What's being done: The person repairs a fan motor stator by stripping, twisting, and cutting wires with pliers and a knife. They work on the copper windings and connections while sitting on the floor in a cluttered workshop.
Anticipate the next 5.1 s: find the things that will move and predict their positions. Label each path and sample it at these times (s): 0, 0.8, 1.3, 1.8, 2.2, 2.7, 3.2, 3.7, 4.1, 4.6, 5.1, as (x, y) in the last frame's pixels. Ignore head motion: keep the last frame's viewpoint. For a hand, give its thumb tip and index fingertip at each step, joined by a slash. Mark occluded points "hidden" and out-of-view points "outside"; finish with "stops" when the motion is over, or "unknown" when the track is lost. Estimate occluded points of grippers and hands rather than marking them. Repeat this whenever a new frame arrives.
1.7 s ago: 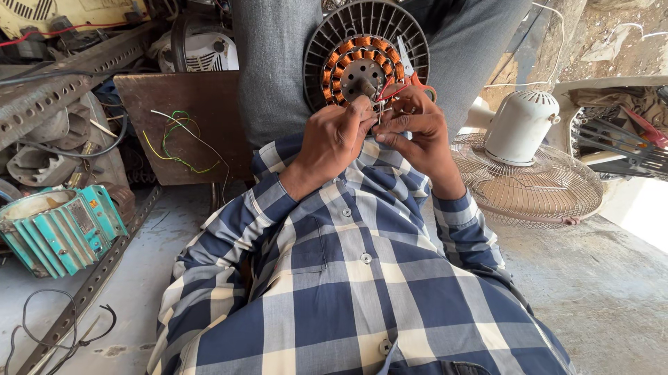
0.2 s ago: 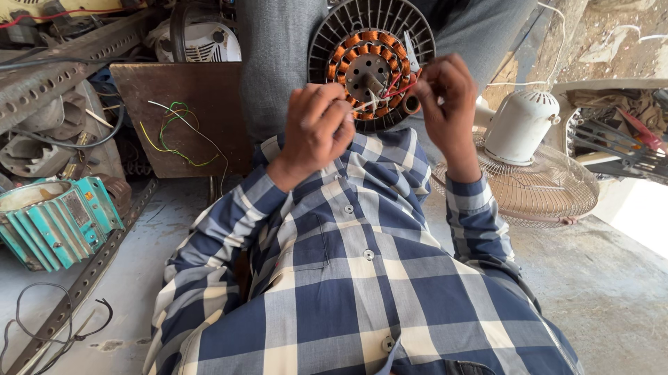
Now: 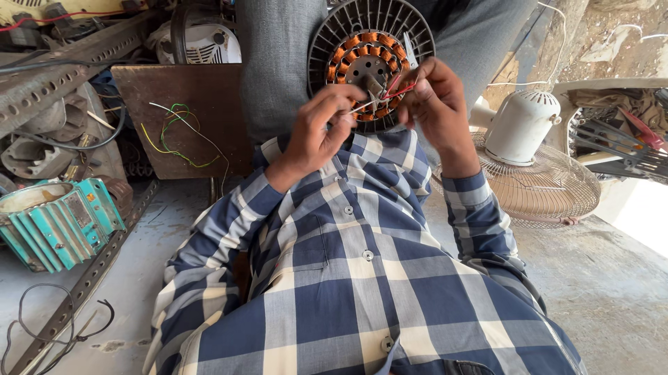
left hand: (351, 111)/(348, 116) (344, 116)/(340, 116) (357, 117)/(356, 109) (367, 111)/(362, 102) (375, 111)/(370, 94) (379, 118)/(378, 99) (382, 122)/(385, 101) (378, 113)/(376, 99) (364, 104)/(358, 94) (370, 108)/(362, 97) (379, 118)/(375, 103)
right hand: (421, 79)/(419, 84) (409, 82)/(409, 80) (408, 109)/(414, 108) (419, 95)/(418, 102) (378, 128)/(390, 118) (383, 111)/(393, 97) (385, 114)/(385, 106) (390, 109)/(392, 107) (419, 93)/(422, 93) (400, 113)/(402, 111) (385, 110)/(387, 108)

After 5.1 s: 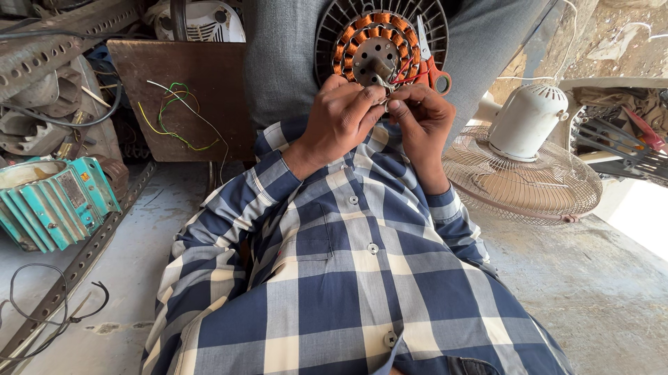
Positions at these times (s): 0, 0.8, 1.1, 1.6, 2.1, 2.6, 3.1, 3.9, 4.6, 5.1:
left hand: (387, 107)/(383, 91) (383, 105)/(381, 80) (381, 101)/(379, 83) (384, 107)/(380, 93) (385, 108)/(384, 87) (359, 102)/(365, 95) (351, 93)/(349, 98) (320, 88)/(321, 90) (400, 108)/(391, 102) (373, 98)/(366, 77)
right hand: (392, 99)/(394, 98) (395, 99)/(393, 99) (394, 100)/(393, 99) (399, 92)/(398, 94) (400, 91)/(398, 92) (427, 72)/(434, 65) (428, 52)/(448, 46) (437, 71)/(446, 66) (405, 90)/(406, 91) (400, 69)/(406, 68)

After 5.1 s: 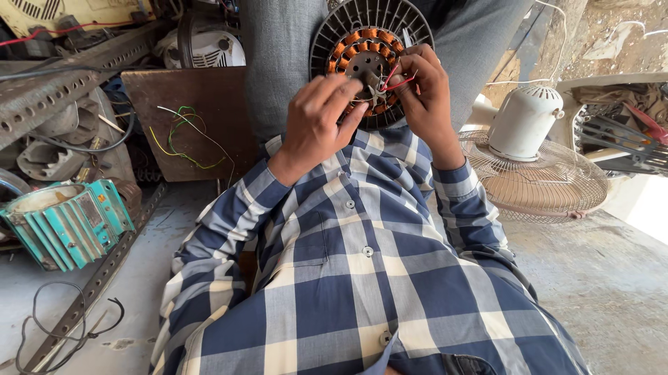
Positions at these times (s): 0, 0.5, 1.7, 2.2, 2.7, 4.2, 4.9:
fan motor stator with copper windings: (367, 69) (364, 74) (383, 106) (383, 99) (385, 104) (384, 67) (383, 69)
white tying string: (374, 96) hidden (392, 120) (384, 117) (397, 131) hidden (395, 89)
left hand: (366, 104)/(358, 85) (386, 94)/(380, 80) (403, 134)/(398, 104) (401, 126)/(395, 102) (404, 137)/(397, 109) (408, 90)/(404, 70) (371, 96)/(365, 86)
right hand: (391, 75)/(397, 74) (383, 92)/(383, 80) (427, 120)/(424, 101) (392, 141)/(395, 105) (395, 110)/(396, 99) (376, 106)/(380, 91) (415, 87)/(415, 86)

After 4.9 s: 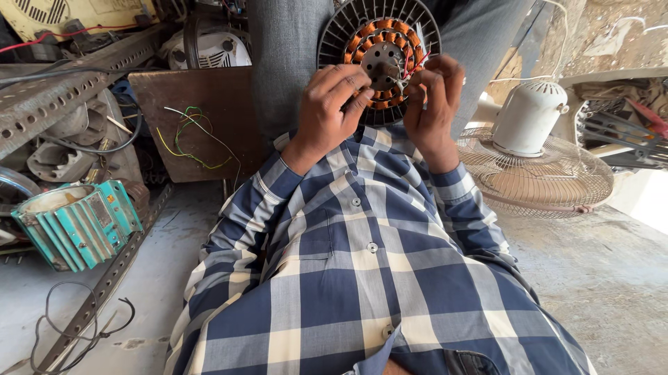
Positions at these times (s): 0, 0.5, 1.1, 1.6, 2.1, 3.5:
fan motor stator with copper windings: (383, 64) (383, 63) (383, 63) (389, 70) (391, 72) (394, 71)
left hand: (372, 91)/(365, 81) (376, 95)/(368, 91) (406, 88)/(408, 60) (418, 91)/(417, 68) (416, 88)/(418, 63) (412, 86)/(411, 66)
right hand: (416, 81)/(416, 80) (407, 84)/(409, 82) (414, 90)/(413, 84) (418, 100)/(414, 76) (413, 95)/(413, 76) (421, 93)/(423, 87)

